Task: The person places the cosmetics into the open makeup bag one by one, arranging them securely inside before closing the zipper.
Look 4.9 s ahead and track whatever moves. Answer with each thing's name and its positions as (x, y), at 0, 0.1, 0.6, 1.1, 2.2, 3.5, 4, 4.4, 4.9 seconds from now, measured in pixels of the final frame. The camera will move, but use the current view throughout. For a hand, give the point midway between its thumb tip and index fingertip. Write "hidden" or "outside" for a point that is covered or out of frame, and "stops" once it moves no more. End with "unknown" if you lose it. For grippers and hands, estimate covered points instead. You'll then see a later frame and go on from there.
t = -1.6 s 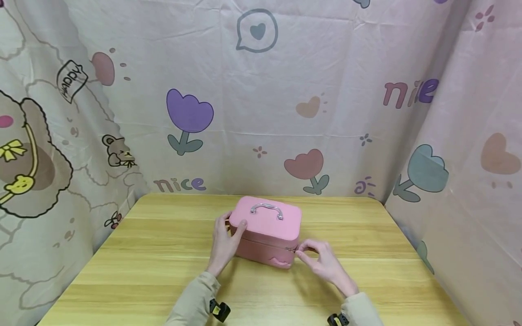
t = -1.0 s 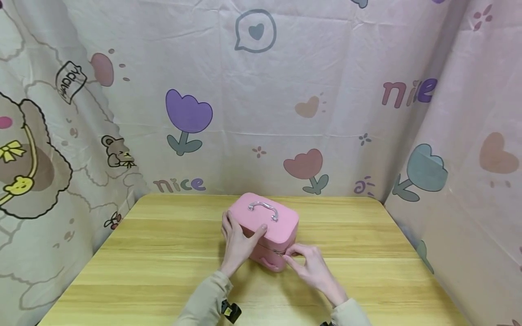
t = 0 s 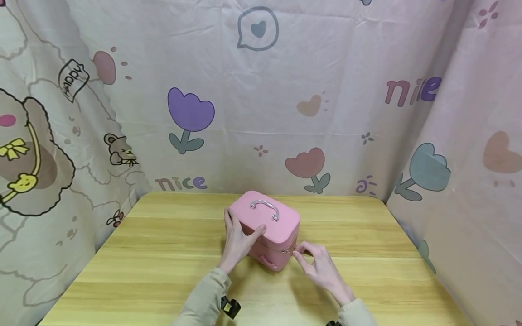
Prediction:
right hand: (290, 258) (292, 256) (300, 247) (295, 249) (286, 256) (283, 260) (295, 259) (294, 259) (281, 261)

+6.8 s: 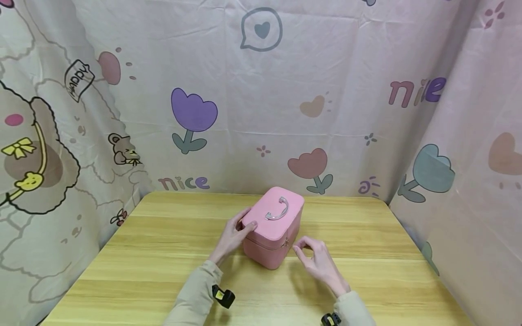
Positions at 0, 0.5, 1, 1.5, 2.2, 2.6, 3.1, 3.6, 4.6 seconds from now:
left hand: (248, 217) (248, 217) (248, 217) (248, 217) (248, 217) (248, 218) (247, 222) (243, 217) (244, 203)
right hand: (291, 252) (291, 249) (291, 252) (289, 239) (280, 232) (278, 232) (285, 230) (291, 227) (297, 227)

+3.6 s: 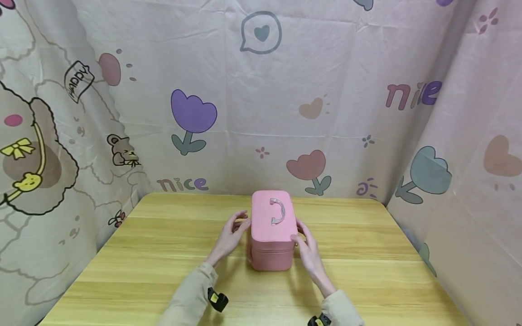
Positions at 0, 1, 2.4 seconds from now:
left hand: (243, 218) (243, 204) (235, 218)
right hand: (290, 228) (296, 228) (301, 228)

